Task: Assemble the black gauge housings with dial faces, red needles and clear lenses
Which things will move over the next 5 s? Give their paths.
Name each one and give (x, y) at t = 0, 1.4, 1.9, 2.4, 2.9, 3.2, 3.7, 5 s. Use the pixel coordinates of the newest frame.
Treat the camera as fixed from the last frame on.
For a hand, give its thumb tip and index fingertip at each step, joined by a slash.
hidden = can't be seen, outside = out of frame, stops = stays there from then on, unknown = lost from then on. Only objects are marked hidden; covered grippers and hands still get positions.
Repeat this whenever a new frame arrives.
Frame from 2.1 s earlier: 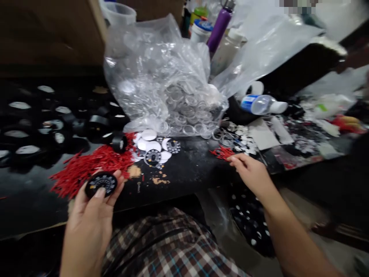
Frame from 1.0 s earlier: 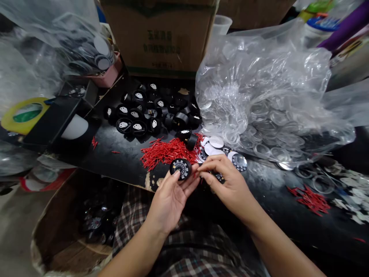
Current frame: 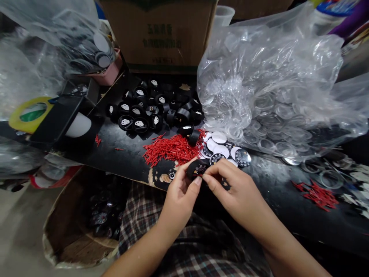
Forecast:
black gauge housing with dial: (197, 170) (202, 166) (204, 164) (209, 181) hidden hidden hidden hidden
black gauge housing: (140, 125) (140, 125) (140, 125) (140, 125) (140, 125) (139, 125) (178, 171) (202, 185)
round printed dial face: hidden hidden hidden hidden (217, 162) (217, 162) (219, 160) (204, 187)
red gauge needle: (199, 175) (204, 168) (205, 164) hidden hidden hidden hidden hidden
clear round lens: hidden (250, 129) (205, 164) (210, 183) hidden hidden hidden hidden
left hand: (201, 175)/(201, 162) (199, 169)/(198, 156) (196, 161)/(206, 160) (215, 185)/(215, 163) (118, 177)/(115, 162) (140, 125)/(136, 117) (179, 170)/(176, 161) (204, 185)/(205, 174)
right hand: (206, 176)/(207, 183) (252, 128)/(250, 121) (213, 176)/(205, 165) (211, 157)/(210, 175) (184, 179)/(182, 186) (192, 184)/(190, 192) (222, 161)/(222, 155) (208, 180)/(208, 177)

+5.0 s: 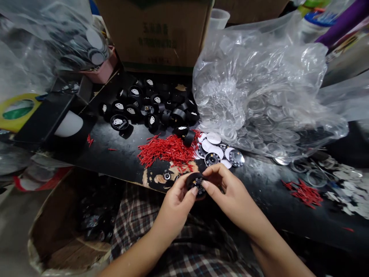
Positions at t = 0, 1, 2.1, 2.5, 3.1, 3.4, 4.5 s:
black gauge housing: (197, 185) (173, 176) (188, 170) (188, 174) (192, 175) (196, 176) (198, 183)
round printed dial face: (198, 187) (173, 176) (189, 171) (191, 173) (194, 175) (200, 175) (198, 185)
red gauge needle: hidden (188, 170) (191, 174) (193, 176) (197, 178) (199, 179) hidden
left hand: (198, 186)/(200, 175) (173, 175)/(173, 166) (192, 176)/(190, 164) (191, 180)/(192, 166) (189, 173)/(192, 165) (192, 175)/(193, 164) (201, 184)/(201, 167)
right hand: (203, 180)/(203, 177) (192, 169)/(193, 172) (196, 174)/(197, 183) (196, 178)/(203, 191) (197, 173)/(195, 178) (213, 161)/(210, 166) (201, 166)/(198, 174)

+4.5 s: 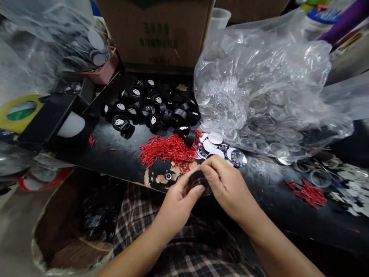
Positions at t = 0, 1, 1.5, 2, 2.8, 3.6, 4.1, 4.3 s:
black gauge housing: (121, 123) (114, 125) (159, 168) (194, 170) (201, 179) (175, 175) (180, 180) (182, 181)
round printed dial face: (212, 160) (212, 160) (217, 161) (218, 169) (205, 181) (173, 175) (178, 182) (181, 183)
red gauge needle: hidden hidden hidden hidden hidden (188, 172) (195, 184) (195, 183)
left hand: (203, 185)/(202, 167) (122, 123)/(115, 120) (160, 165)/(159, 154) (189, 167)/(196, 160) (206, 185)/(207, 169) (175, 176)/(177, 171) (179, 183)/(180, 169) (178, 181)/(178, 166)
right hand: (203, 166)/(200, 174) (187, 192)/(186, 200) (217, 161)/(216, 156) (221, 168)/(211, 164) (208, 177)/(208, 173) (190, 173)/(190, 176) (197, 177)/(199, 182) (198, 178)/(200, 183)

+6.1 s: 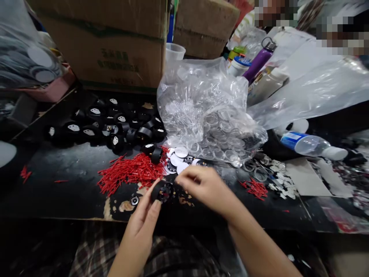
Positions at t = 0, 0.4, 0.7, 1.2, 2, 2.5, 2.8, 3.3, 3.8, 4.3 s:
black gauge housing: (163, 192) (167, 185) (164, 192) (164, 204) hidden hidden hidden hidden hidden hidden
black gauge housing: (116, 142) (116, 142) (116, 142) (116, 142) (107, 143) (146, 202) (154, 192) (164, 193) (167, 197) (151, 213)
round printed dial face: (164, 192) (168, 185) (164, 193) (164, 206) hidden hidden hidden hidden hidden hidden
round printed dial face: hidden hidden hidden hidden (178, 173) (180, 177) (167, 191) (163, 197) (167, 201) (148, 216)
red gauge needle: (165, 195) (168, 185) hidden hidden hidden hidden hidden hidden hidden hidden
clear round lens: hidden (209, 144) (163, 191) (164, 206) hidden hidden hidden hidden hidden hidden
left hand: (158, 197)/(157, 182) (162, 183)/(168, 175) (164, 187)/(168, 177) (169, 204)/(171, 184) (120, 145)/(108, 133) (137, 192)/(147, 185) (144, 186)/(152, 182) (158, 195)/(162, 182) (163, 200)/(166, 185) (151, 215)/(151, 200)
right hand: (186, 170)/(183, 173) (212, 146)/(208, 139) (173, 188)/(162, 177) (165, 180)/(166, 197) (166, 200)/(165, 209) (181, 177)/(178, 175) (169, 193)/(166, 183) (167, 186)/(172, 189) (171, 189)/(178, 194) (164, 204)/(159, 203)

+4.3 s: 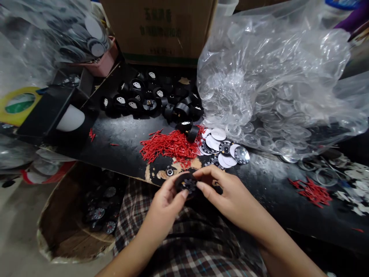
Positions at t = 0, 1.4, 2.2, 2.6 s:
black gauge housing: (186, 185) (179, 172) (191, 173) (194, 176)
round printed dial face: (187, 186) (179, 172) (194, 176) hidden
left hand: (188, 186)/(187, 173) (179, 171)/(176, 157) (195, 178)/(196, 168) (194, 183)/(196, 168)
right hand: (201, 180)/(195, 178) (200, 174)/(202, 180) (202, 178)/(202, 185) (201, 183)/(209, 197)

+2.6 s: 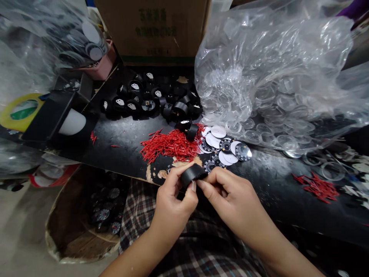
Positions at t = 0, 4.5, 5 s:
left hand: (193, 182)/(195, 167) (148, 80)/(142, 76) unknown
right hand: (201, 182)/(209, 196) (226, 95)/(229, 86) (238, 92)/(239, 84)

